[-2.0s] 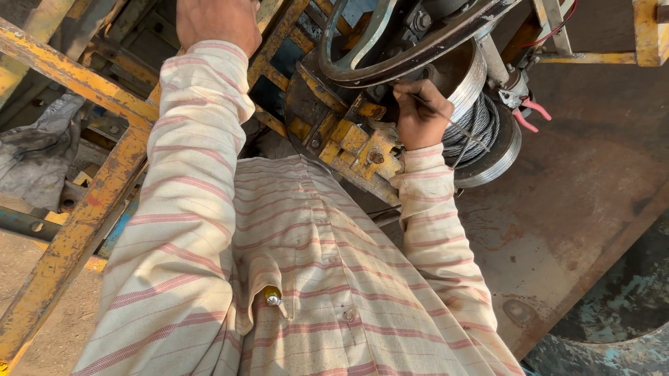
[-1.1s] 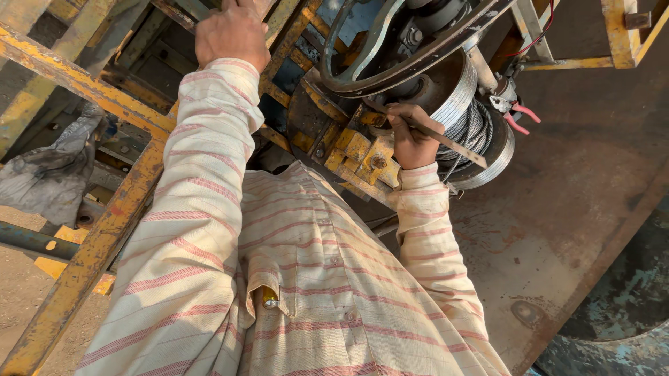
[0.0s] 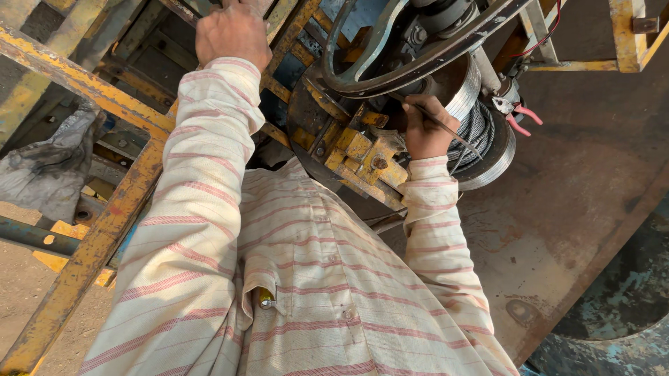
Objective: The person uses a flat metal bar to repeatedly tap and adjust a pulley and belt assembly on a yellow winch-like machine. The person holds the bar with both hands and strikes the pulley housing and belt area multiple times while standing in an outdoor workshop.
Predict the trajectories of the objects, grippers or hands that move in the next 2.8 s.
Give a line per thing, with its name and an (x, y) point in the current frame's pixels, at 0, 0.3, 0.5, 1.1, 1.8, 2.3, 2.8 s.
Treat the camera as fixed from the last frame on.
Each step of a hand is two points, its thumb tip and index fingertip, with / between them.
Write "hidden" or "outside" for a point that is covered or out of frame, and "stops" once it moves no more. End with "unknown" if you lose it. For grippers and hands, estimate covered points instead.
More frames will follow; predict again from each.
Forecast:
flat metal bar (steel ruler): (437, 122) (421, 130) (429, 136) (415, 129) (416, 119) (426, 121) (449, 128)
left hand: (261, 32)/(240, 11) (262, 29)/(244, 22) (258, 26)/(240, 19) (245, 19)/(218, 14) (242, 17)/outside (248, 18)/outside (250, 17)/(221, 1)
right hand: (407, 102)/(409, 99) (392, 119)/(395, 117) (399, 118)/(404, 117) (396, 113)/(395, 108) (391, 99)/(393, 95) (397, 98)/(400, 95) (430, 98)/(435, 100)

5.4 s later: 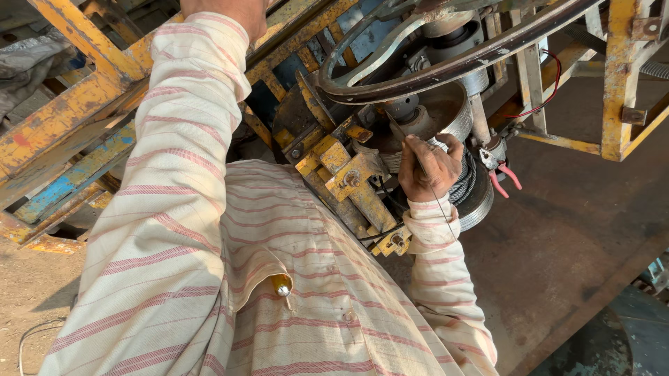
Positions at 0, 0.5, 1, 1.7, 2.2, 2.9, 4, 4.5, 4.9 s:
flat metal bar (steel ruler): (420, 167) (421, 161) (441, 186) (381, 185) (394, 179) (452, 168) (542, 106) (500, 104) (495, 115)
right hand: (405, 133)/(406, 131) (405, 134)/(407, 133) (428, 152)/(431, 152) (377, 163)/(378, 156) (394, 154)/(391, 144) (434, 127)/(436, 129) (488, 77)/(501, 71) (472, 90)/(475, 68) (475, 92)/(485, 71)

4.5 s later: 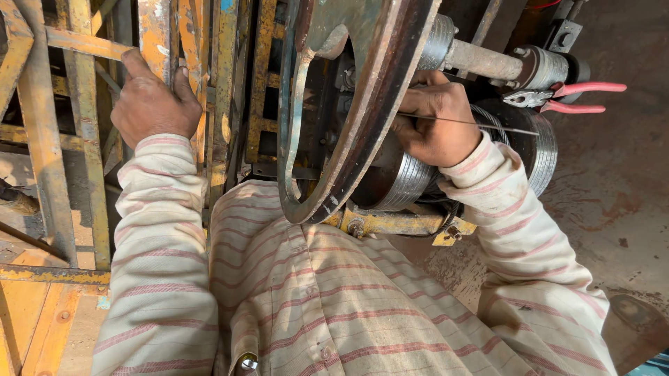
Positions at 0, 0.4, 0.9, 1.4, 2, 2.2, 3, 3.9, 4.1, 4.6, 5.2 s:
flat metal bar (steel ruler): (441, 119) (428, 160) (450, 133) (443, 142) (474, 120) (456, 125) (430, 123) (433, 120) (424, 155) (450, 124) (460, 98)
left hand: (181, 75)/(131, 55) (182, 75)/(126, 56) (184, 77)/(137, 63) (184, 77)/(133, 60) (183, 78)/(137, 63) (184, 78)/(140, 63) (184, 78)/(138, 63) (183, 82)/(137, 67) (182, 79)/(139, 68) (184, 79)/(135, 65) (185, 82)/(142, 73)
right hand: (397, 119)/(379, 104) (396, 130)/(383, 120) (405, 107)/(398, 95) (402, 133)/(384, 127) (416, 102)/(407, 94) (394, 112)/(393, 106) (351, 101)/(336, 98) (367, 129)/(369, 117) (380, 119)/(371, 107) (379, 112)/(383, 101) (392, 103)/(390, 92)

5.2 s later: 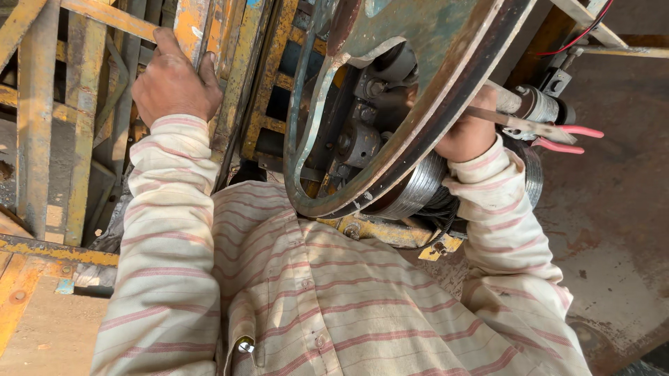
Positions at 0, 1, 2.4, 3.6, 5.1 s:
flat metal bar (steel ruler): (476, 112) (464, 122) (461, 131) (436, 185) (436, 176)
left hand: (207, 60)/(168, 44) (208, 62)/(164, 40) (208, 63)/(165, 43) (211, 64)/(159, 36) (203, 74)/(161, 54)
right hand: (413, 108)/(414, 98) (392, 112)/(399, 108) (399, 119)/(403, 111) (394, 169)/(398, 163) (387, 164)/(386, 148)

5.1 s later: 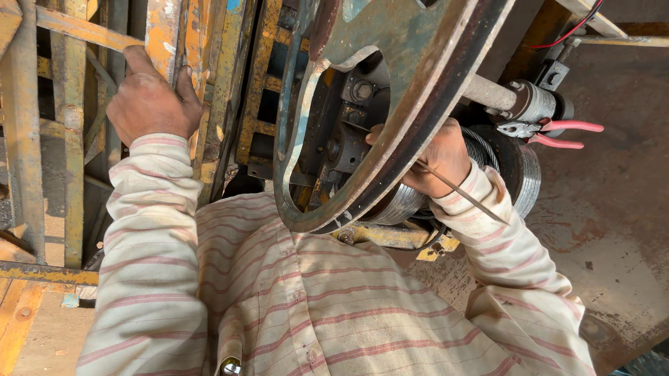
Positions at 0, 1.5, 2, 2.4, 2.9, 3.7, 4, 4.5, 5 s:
flat metal bar (steel ruler): (429, 170) (421, 183) (429, 176) (459, 181) (442, 170) (439, 185) (407, 210) (424, 196) (425, 186)
left hand: (183, 74)/(137, 56) (185, 81)/(138, 56) (188, 80)/(140, 59) (186, 82)/(143, 64) (187, 82)/(142, 67) (187, 86)/(141, 69) (190, 84)/(144, 68) stops
right hand: (376, 160)/(374, 143) (367, 190)/(370, 164) (381, 171)/(379, 151) (408, 161)/(398, 147) (399, 161)/(390, 152) (419, 170)/(397, 159) (383, 188)/(375, 167) (382, 184)/(382, 163) (384, 162)/(378, 154)

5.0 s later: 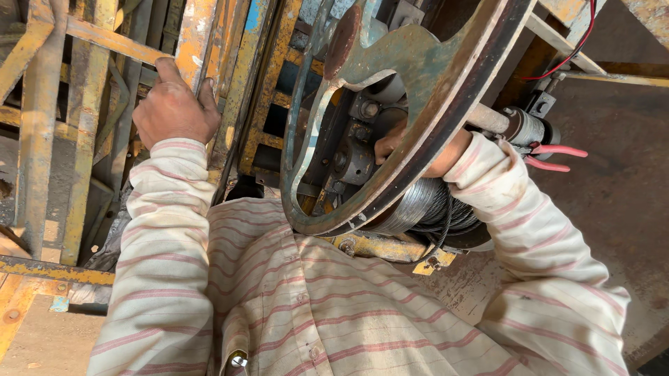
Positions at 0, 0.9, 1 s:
flat metal bar (steel ruler): (429, 188) (430, 172) (429, 183)
left hand: (210, 84)/(169, 67) (203, 93)/(160, 77) (204, 91)/(162, 77)
right hand: (389, 166)/(383, 158) (377, 170)/(381, 143) (389, 177)/(389, 146)

